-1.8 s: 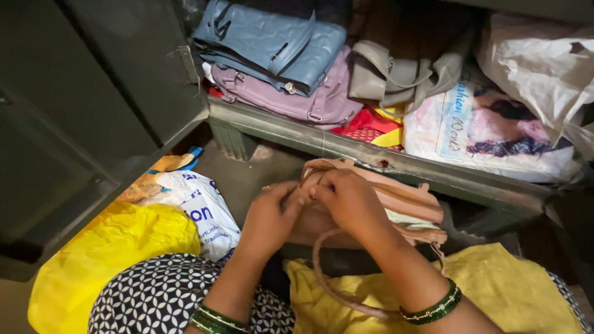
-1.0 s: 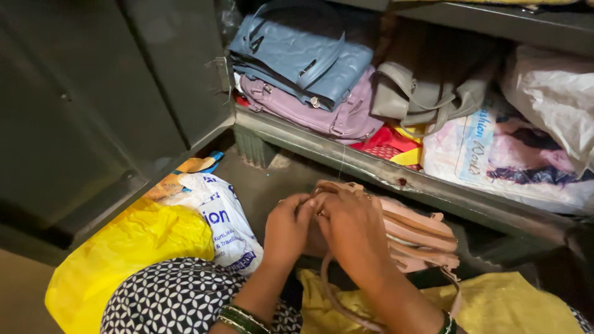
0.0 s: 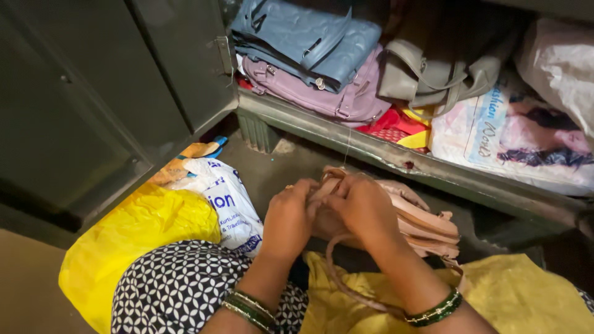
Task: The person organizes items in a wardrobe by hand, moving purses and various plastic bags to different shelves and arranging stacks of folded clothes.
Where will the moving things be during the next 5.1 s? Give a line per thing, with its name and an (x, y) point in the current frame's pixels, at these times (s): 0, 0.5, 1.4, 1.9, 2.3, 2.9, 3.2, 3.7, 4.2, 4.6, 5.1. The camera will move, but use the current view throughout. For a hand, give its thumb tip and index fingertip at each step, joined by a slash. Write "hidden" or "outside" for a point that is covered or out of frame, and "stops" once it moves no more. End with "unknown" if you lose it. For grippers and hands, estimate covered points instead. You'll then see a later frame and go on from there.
peach-pink leather handbag: (376, 218) (374, 221) (370, 220) (371, 218) (358, 207) (369, 217) (359, 217) (358, 222) (348, 232) (356, 231) (356, 226)
left hand: (318, 202)/(315, 186) (319, 201)/(318, 190) (319, 206)/(319, 202) (323, 203)/(323, 181) (327, 204)/(319, 195) (333, 206)/(330, 200) (341, 210)/(332, 207) (336, 209)/(332, 204) (327, 208)/(328, 208) (318, 228)/(317, 220) (311, 232)/(310, 225)
right hand: (328, 201)/(343, 200) (331, 203)/(329, 190) (329, 214)/(339, 209) (332, 204)/(338, 203) (356, 196)/(351, 201) (341, 202)/(347, 198) (352, 201)/(350, 206) (347, 208)/(346, 201) (339, 190)/(344, 187) (326, 234)/(331, 222) (325, 237)/(332, 230)

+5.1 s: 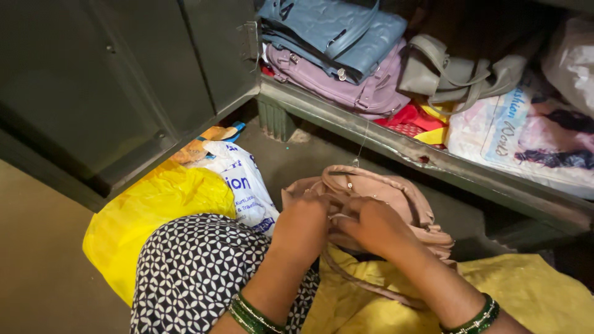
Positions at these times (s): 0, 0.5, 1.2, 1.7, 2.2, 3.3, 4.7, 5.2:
peach-pink leather handbag: (369, 215) (375, 195) (366, 207) (363, 206) (365, 206) (374, 211) (376, 207) (379, 212)
left hand: (324, 217)/(323, 211) (346, 176)/(344, 159) (349, 190)/(348, 183) (348, 190)/(343, 182) (351, 190)/(348, 180) (354, 204)/(352, 194) (360, 210)/(351, 202) (368, 216)/(366, 198)
right hand: (338, 223)/(345, 218) (368, 182)/(370, 168) (361, 186)/(359, 179) (368, 191)/(368, 181) (368, 193)/(380, 191) (365, 198)/(369, 208) (378, 200)/(368, 204) (377, 210)/(384, 209)

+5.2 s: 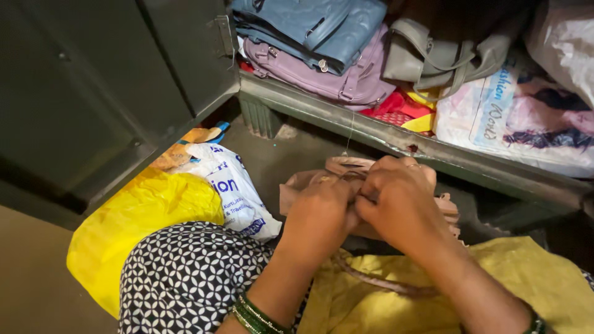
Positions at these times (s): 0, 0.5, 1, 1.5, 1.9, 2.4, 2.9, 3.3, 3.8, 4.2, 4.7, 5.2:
peach-pink leather handbag: (367, 204) (366, 208) (388, 230) (392, 211) (396, 197) (396, 199) (379, 192) (367, 177) (368, 190) (349, 204) (366, 176) (354, 62)
left hand: (356, 209)/(353, 191) (362, 222)/(352, 202) (409, 217)/(395, 206) (411, 172)/(400, 162) (429, 150)/(424, 138) (432, 154)/(419, 136) (382, 141)/(368, 127) (331, 124)/(315, 114) (296, 139)/(289, 138) (297, 159)/(291, 157) (287, 147)/(266, 135) (318, 58)/(367, 61)
right hand: (365, 203)/(372, 201) (374, 205)/(371, 209) (416, 201)/(406, 198) (429, 167)/(428, 154) (448, 158)/(447, 143) (449, 153)/(460, 142) (451, 175)/(453, 171) (485, 183)/(489, 176) (468, 171)/(477, 157) (373, 230)/(375, 175) (412, 164)/(400, 147) (470, 68)/(463, 38)

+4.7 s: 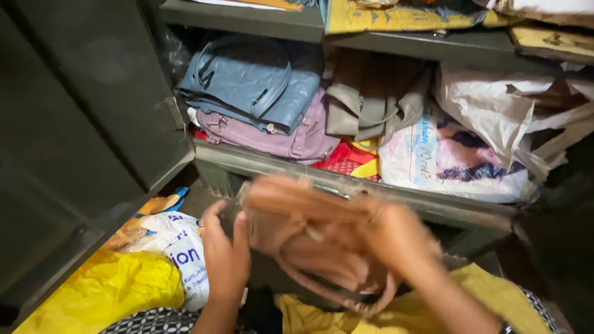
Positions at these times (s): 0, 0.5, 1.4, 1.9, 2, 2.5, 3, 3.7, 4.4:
peach-pink leather handbag: (320, 237) (287, 145) (280, 89) (287, 103) (291, 106) (294, 116) (287, 84) (287, 110) (274, 93)
left hand: (243, 218)/(222, 207) (258, 139)/(304, 133) (233, 79)/(257, 80) (239, 79)/(238, 87) (248, 89)/(231, 94) (240, 90)/(232, 98) (211, 44)/(206, 57) (225, 86)/(217, 96) (192, 27)/(190, 44)
right hand: (359, 220)/(347, 204) (373, 154)/(361, 134) (314, 120)/(305, 100) (308, 158)/(306, 118) (324, 140)/(340, 101) (384, 128)/(411, 130) (371, 103)/(373, 104) (348, 89)/(366, 92) (336, 63)/(345, 68)

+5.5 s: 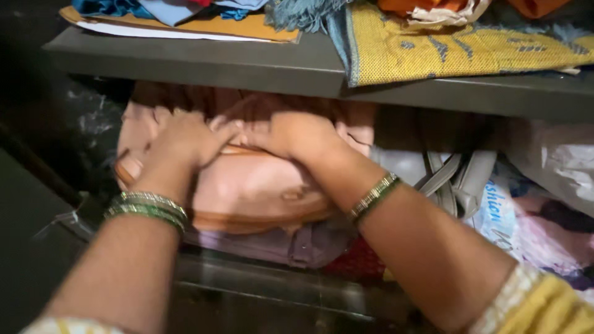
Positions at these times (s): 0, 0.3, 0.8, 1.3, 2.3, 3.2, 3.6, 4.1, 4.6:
peach-pink leather handbag: (249, 160) (238, 155) (236, 146) (240, 147) (229, 160) stops
left hand: (238, 123)/(203, 119) (235, 116)/(209, 99) (264, 158)/(244, 132) (284, 164)/(239, 130) (413, 295)/(388, 251) (410, 306)/(375, 258) outside outside outside
right hand: (240, 138)/(268, 127) (241, 131)/(240, 103) (329, 197)/(352, 141) (377, 259)/(391, 200) (413, 304)/(421, 258) (413, 315)/(419, 263) outside/(413, 284) outside/(413, 320) outside/(410, 316)

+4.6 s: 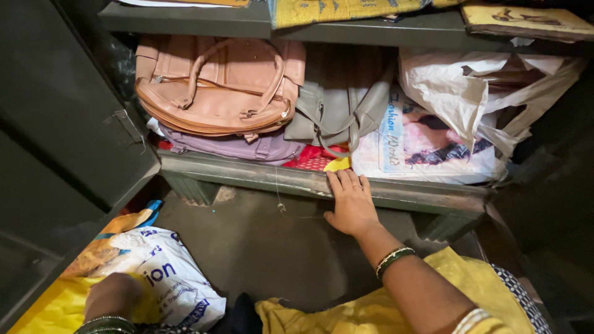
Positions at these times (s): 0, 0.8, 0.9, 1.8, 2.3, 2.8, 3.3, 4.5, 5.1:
yellow plastic bag: (74, 304) (194, 245) (195, 237) (322, 308) (340, 247) (253, 250) (258, 285) outside (270, 298)
white plastic bag with blue print: (169, 274) (247, 218) (250, 230) (190, 293) stops
left hand: (133, 295)/(127, 293) (233, 240)/(248, 226) (221, 227)/(233, 216) (245, 258)/(254, 248) (274, 184)/(277, 161) (184, 236)/(195, 227) outside/(253, 293) outside (197, 325)/(205, 312)
right hand: (327, 216)/(331, 171) (302, 244)/(318, 191) (276, 277)/(294, 213) outside/(282, 251) (330, 163)/(329, 131) (303, 241)/(318, 226) (272, 312)/(269, 276) outside (361, 301)/(355, 307)

